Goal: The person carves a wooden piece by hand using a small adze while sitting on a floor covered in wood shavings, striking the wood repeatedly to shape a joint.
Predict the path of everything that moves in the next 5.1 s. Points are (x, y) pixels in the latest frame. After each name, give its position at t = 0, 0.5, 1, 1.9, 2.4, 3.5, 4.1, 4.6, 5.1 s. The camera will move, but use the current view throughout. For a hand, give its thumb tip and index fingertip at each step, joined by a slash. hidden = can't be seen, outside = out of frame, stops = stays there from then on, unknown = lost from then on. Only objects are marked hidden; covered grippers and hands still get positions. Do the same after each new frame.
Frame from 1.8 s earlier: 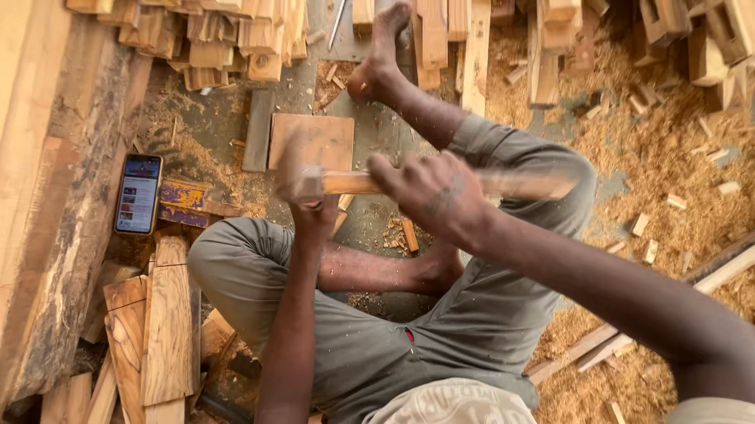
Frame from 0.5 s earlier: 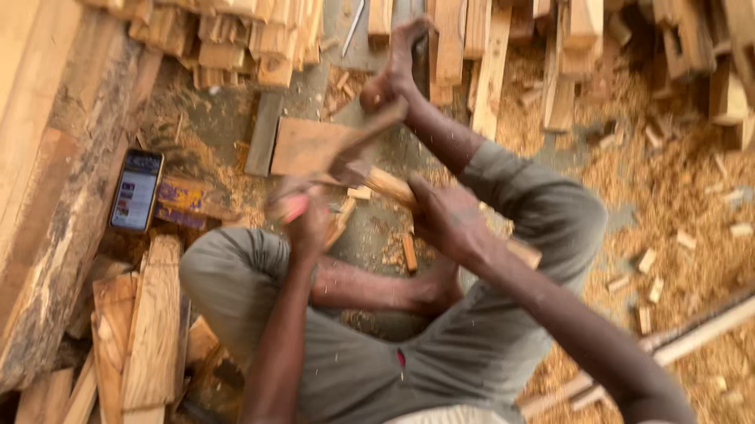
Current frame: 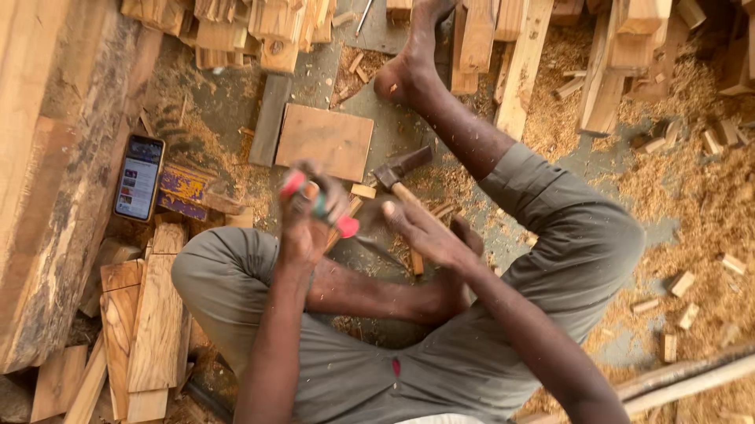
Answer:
adze with wooden handle: (405, 196) (422, 200) (422, 200) (422, 200) (420, 239) (426, 200) (530, 143) (624, 203) (511, 157)
chisel with green and red handle: (339, 220) (432, 174) (438, 180) (406, 193) (361, 199) (345, 195) (341, 180) (350, 181) (350, 193)
wooden boards with tenon ends: (346, 214) (317, 215) (339, 229) (338, 216) (342, 235) stops
left hand: (315, 193)/(320, 178) (318, 223)/(311, 198) (340, 250)/(323, 238) (334, 223)/(324, 211) (341, 186)/(350, 156) (360, 195)/(351, 202) (360, 186)/(349, 189) (369, 185)/(363, 191) (369, 192)/(359, 197)
right hand: (386, 213)/(375, 215) (412, 190)/(425, 204) (430, 196)/(432, 204) (403, 211)/(401, 216) (368, 219)/(371, 198) (409, 231)/(424, 233) (464, 206)/(460, 192) (532, 188)/(537, 209) (488, 189)/(488, 181)

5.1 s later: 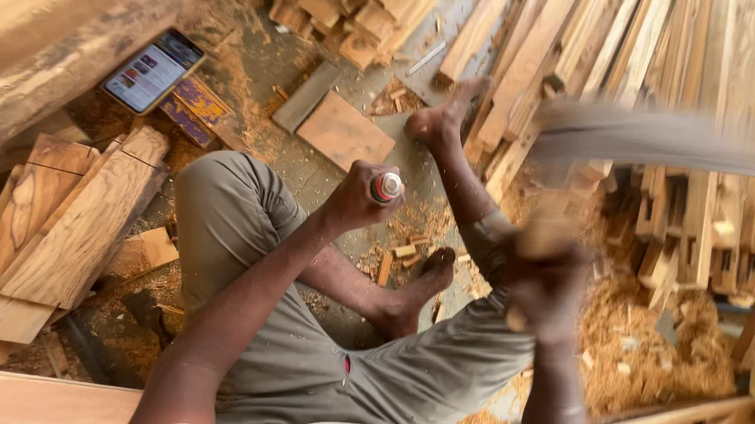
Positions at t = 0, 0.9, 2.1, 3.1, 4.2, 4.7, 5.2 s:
adze with wooden handle: (554, 218) (433, 209) (399, 271) (398, 267) (528, 225) (645, 253) (481, 247)
chisel with green and red handle: (385, 188) (381, 194) (336, 217) (360, 168) (384, 190) (379, 198) (376, 212)
left hand: (403, 196)/(389, 196) (402, 199)/(398, 191) (339, 237)/(319, 209) (387, 176)/(375, 183) (400, 202)/(387, 199) (398, 209)/(387, 205) (392, 218)/(379, 217)
right hand: (524, 233)/(527, 228) (451, 241)/(460, 222) (374, 283)/(382, 282) (377, 282)/(385, 284) (482, 246)/(483, 247) (545, 253)/(523, 265) (450, 257)/(460, 245)

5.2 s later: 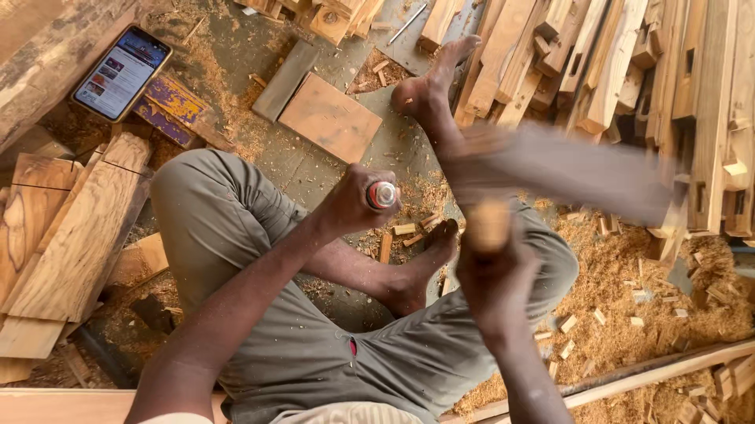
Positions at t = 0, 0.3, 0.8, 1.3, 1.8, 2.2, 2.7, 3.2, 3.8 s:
adze with wooden handle: (490, 218) (425, 238) (537, 235) (448, 214) (412, 205) (424, 178) stops
chisel with green and red handle: (380, 197) (330, 180) (440, 166) (432, 158) (414, 187) (503, 206) (501, 227) (503, 215) (462, 206)
wooden boards with tenon ends: (305, 219) (305, 219) (305, 219) (311, 211) (316, 204) (320, 198) (324, 125) (345, 139) (344, 117)
left hand: (397, 200)/(384, 202) (375, 185)/(368, 188) (450, 176)/(440, 176) (442, 173)/(432, 176) (431, 145)/(414, 146) (332, 209)/(335, 186) (311, 92)/(299, 67) (320, 95)/(317, 80) (378, 130)/(360, 99)
right hand: (460, 232)/(468, 219) (424, 264)/(434, 259) (498, 241)/(505, 249) (447, 239)/(449, 225) (414, 209)/(408, 198) (480, 205)/(467, 217) (475, 221)/(449, 216) (463, 217)/(457, 215) (406, 230)/(401, 205)

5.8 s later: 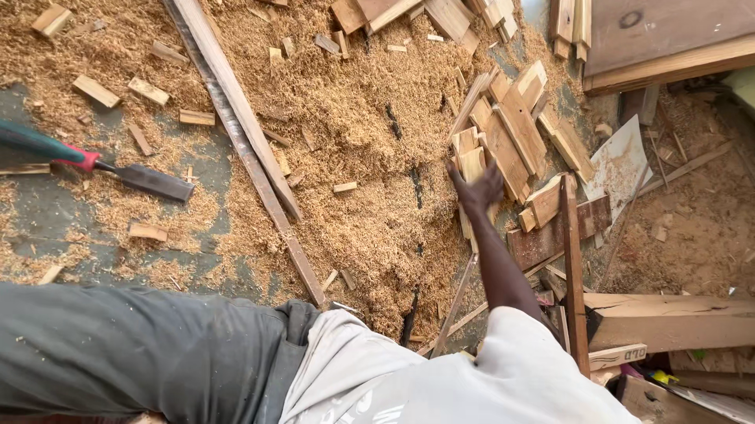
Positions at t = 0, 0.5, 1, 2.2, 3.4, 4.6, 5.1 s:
chisel with green and red handle: (83, 159) (83, 159) (83, 159) (83, 159) outside outside outside
bunch of notched wooden boards: (472, 177) (400, 131) (207, 211) outside outside stops
right hand: (445, 167)/(484, 164) (367, 151)/(401, 119) (188, 229)/(197, 166) (181, 187)/(176, 169) outside outside outside

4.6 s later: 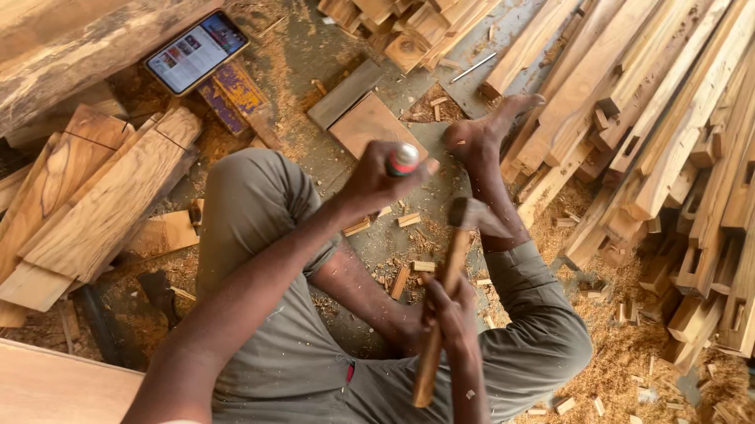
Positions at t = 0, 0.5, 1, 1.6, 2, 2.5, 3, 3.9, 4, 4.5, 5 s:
adze with wooden handle: (452, 269) (581, 293) (595, 315) (482, 221) (754, 266) (571, 239) (482, 297) (506, 289) (507, 297) (504, 320) outside
chisel with green and red handle: (400, 163) (422, 165) (424, 161) (418, 189) (427, 183) (418, 189) (397, 172) (382, 170) (352, 181) (333, 197) (358, 197)
left hand: (431, 167)/(412, 179) (446, 173)/(423, 183) (449, 174)/(428, 184) (444, 204)/(433, 199) (457, 195)/(437, 201) (449, 201)/(430, 206) (444, 176)/(429, 186) (443, 163)/(431, 148) (412, 158)/(390, 149) (382, 192)/(361, 211) (396, 200)/(377, 213)
right hand: (425, 275)/(431, 281) (518, 294)/(521, 307) (531, 314)/(535, 337) (512, 258)/(518, 221) (590, 257)/(588, 277) (529, 257)/(549, 237) (470, 307)/(479, 305) (482, 301)/(489, 293) (481, 305)/(489, 305) (471, 332)/(479, 335) (669, 309)/(661, 337)

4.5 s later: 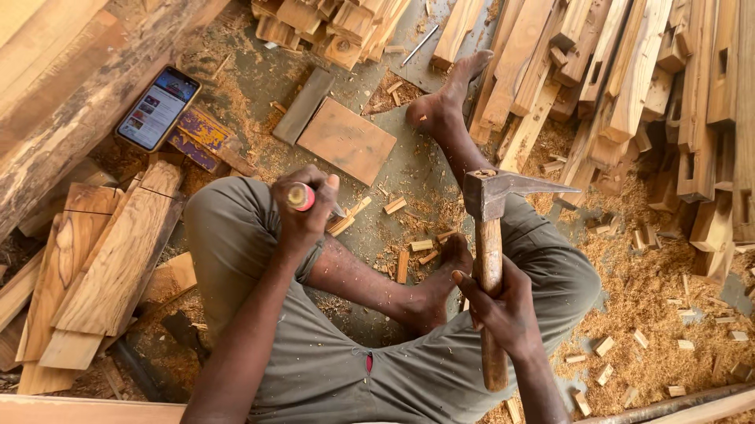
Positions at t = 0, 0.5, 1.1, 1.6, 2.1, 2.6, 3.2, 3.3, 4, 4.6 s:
adze with wooden handle: (490, 257) (704, 188) (457, 239) (478, 253) (476, 255) (628, 177) (480, 161) (566, 122) (472, 218) (479, 209)
chisel with green and red handle: (309, 200) (327, 199) (317, 175) (320, 176) (328, 172) (355, 178) (365, 169) (366, 169) (324, 175) (338, 176)
left hand: (335, 179)/(324, 202) (353, 182)/(341, 199) (346, 152)/(336, 164) (351, 160)/(339, 184) (354, 146)/(342, 170) (381, 170)/(365, 187) (387, 167)/(375, 178) (385, 167)/(374, 180) (353, 158)/(341, 178) (367, 163)/(355, 182)
right hand: (460, 277)/(469, 278) (582, 192)/(582, 219) (440, 260)/(446, 241) (450, 273)/(463, 276) (453, 272)/(465, 275) (541, 192)/(543, 217) (474, 189)/(473, 135) (487, 169)/(484, 142) (460, 236)/(470, 227) (460, 225)/(464, 211)

